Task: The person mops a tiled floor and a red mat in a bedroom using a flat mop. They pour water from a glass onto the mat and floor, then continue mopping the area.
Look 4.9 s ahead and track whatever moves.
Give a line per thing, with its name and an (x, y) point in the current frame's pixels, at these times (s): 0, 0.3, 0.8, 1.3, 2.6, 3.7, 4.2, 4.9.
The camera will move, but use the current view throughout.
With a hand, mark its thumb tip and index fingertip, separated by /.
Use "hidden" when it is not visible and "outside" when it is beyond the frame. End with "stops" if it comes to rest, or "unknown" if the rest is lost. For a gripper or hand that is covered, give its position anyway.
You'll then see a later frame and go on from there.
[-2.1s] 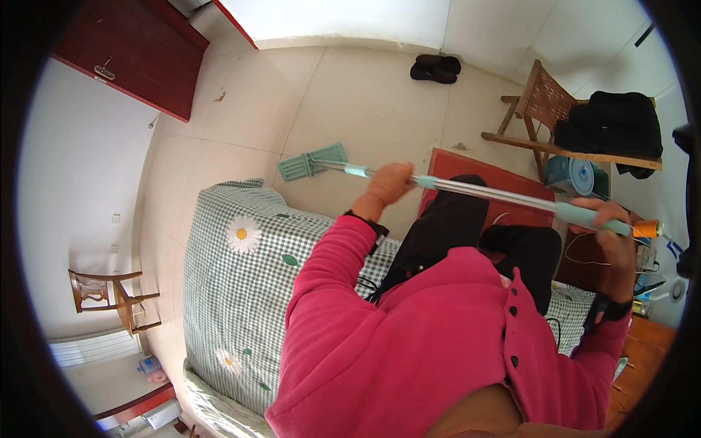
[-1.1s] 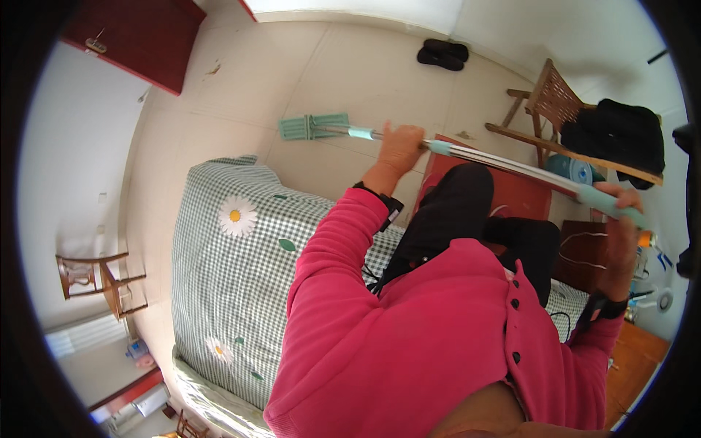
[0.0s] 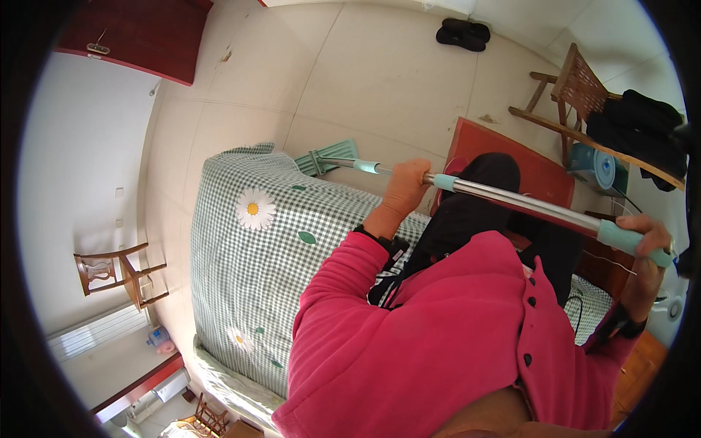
mint green flat mop with steel handle: (444, 182) (416, 172) (429, 180) (418, 167) (548, 188) (507, 167) (581, 201) (574, 200)
left hand: (432, 177)/(422, 175) (414, 165)/(400, 167) (423, 174)/(413, 174) (417, 160)/(405, 160) (525, 186)/(516, 177) (478, 159)/(473, 154) (546, 188)/(543, 181) (543, 188)/(540, 182)
right hand: (637, 270)/(639, 253) (622, 270)/(623, 249) (619, 269)/(621, 261) (618, 267)/(620, 254) unknown

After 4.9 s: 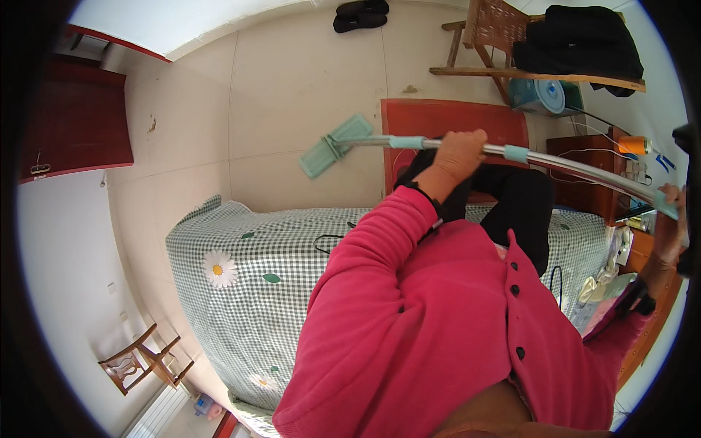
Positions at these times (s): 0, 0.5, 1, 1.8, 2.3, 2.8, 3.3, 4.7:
mint green flat mop with steel handle: (515, 153) (428, 127) (501, 170) (602, 224) (613, 237) (603, 216) (601, 214) (616, 244)
left hand: (480, 148)/(474, 143) (392, 120)/(384, 121) (459, 143)/(444, 140) (573, 203)/(572, 192) (591, 229)/(590, 214) (578, 209)/(576, 200) (570, 203)/(569, 196) (587, 233)/(586, 223)
right hand: (676, 208)/(673, 200) (623, 185)/(616, 173) (631, 315)/(639, 285) unknown

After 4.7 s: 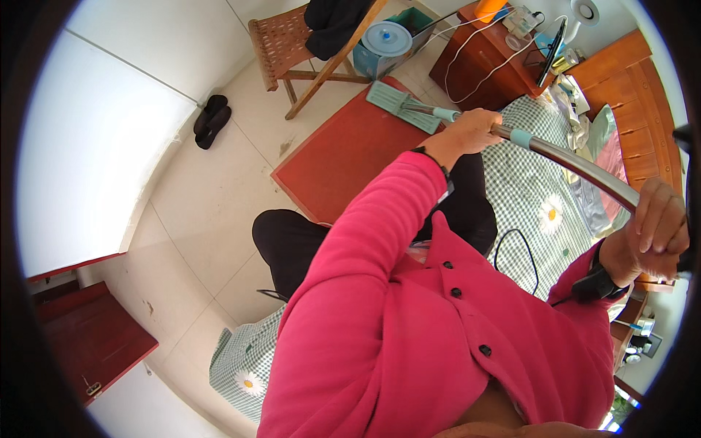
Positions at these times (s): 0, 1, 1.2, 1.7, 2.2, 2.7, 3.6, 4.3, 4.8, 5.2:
mint green flat mop with steel handle: (520, 138) (402, 181) (368, 170) (507, 140) (481, 136) (354, 185) (486, 197) (426, 222) (406, 188) (504, 200)
left hand: (499, 140)/(490, 132) (385, 184)/(376, 181) (347, 173)/(337, 170) (482, 136)/(476, 130) (460, 138)/(452, 134) (344, 189)/(335, 187) (453, 197)/(446, 190) (401, 214)/(396, 208) (359, 187)/(352, 180) (446, 194)/(440, 187)
right hand: (675, 269)/(670, 245) (655, 130)/(633, 161) (632, 127)/(603, 148) (677, 239)/(661, 229) (674, 190)/(652, 191) (557, 127)/(535, 152) (644, 275)/(645, 278) (625, 330)/(616, 304) (630, 246)/(609, 235) unknown

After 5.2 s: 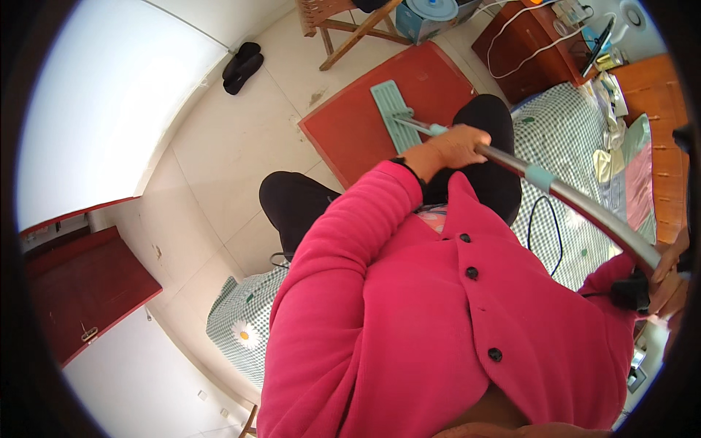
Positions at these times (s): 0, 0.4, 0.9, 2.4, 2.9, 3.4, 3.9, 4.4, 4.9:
mint green flat mop with steel handle: (539, 177) (521, 182) (429, 181) (497, 163) (418, 154) (549, 168) (504, 135) (398, 162) (430, 184)
left hand: (481, 160)/(475, 151) (466, 169)/(463, 158) (386, 172)/(380, 164) (450, 152)/(442, 142) (357, 148)/(348, 143) (493, 146)/(487, 137) (451, 132)/(446, 124) (342, 158)/(336, 156) (371, 174)/(364, 172)

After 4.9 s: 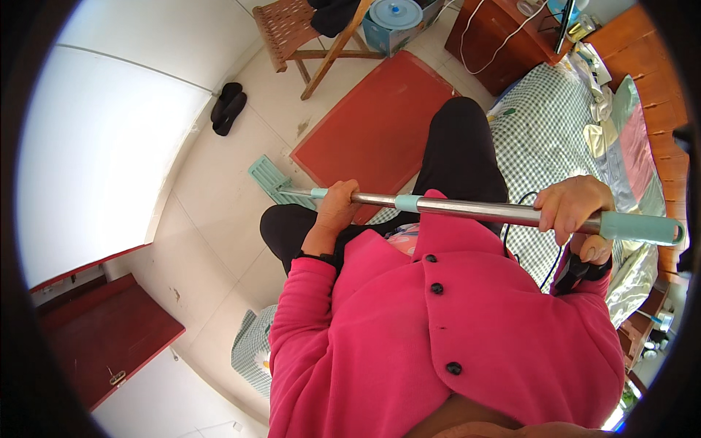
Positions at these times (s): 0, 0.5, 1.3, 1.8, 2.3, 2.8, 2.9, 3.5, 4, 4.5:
mint green flat mop with steel handle: (407, 203) (510, 190) (398, 190) (423, 190) (520, 183) (548, 118) (548, 111) (480, 107) (392, 140) (458, 116)
left hand: (359, 198)/(352, 197) (448, 177)/(443, 169) (362, 192)/(357, 186) (373, 189)/(366, 183) (452, 163)/(446, 153) (508, 117)/(496, 108) (505, 114)/(494, 106) (438, 117)/(427, 114) (352, 160)/(342, 151) (373, 119)/(371, 108)
right hand: (587, 264)/(573, 249) (657, 306)/(655, 294) (586, 216)/(571, 219) (620, 229)/(599, 232) (649, 332)/(653, 301) unknown

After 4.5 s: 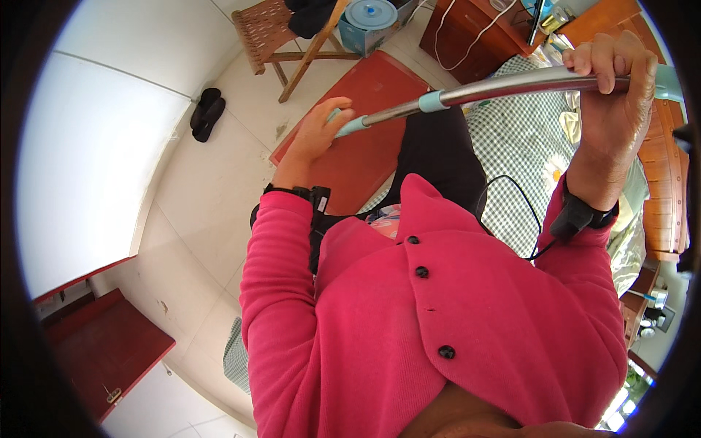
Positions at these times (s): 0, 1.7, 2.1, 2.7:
mint green flat mop with steel handle: (432, 102) hidden (398, 80) (400, 133)
left hand: (350, 113)/(348, 104) (298, 246)/(291, 229) (295, 262)/(286, 242) (376, 135)/(364, 126)

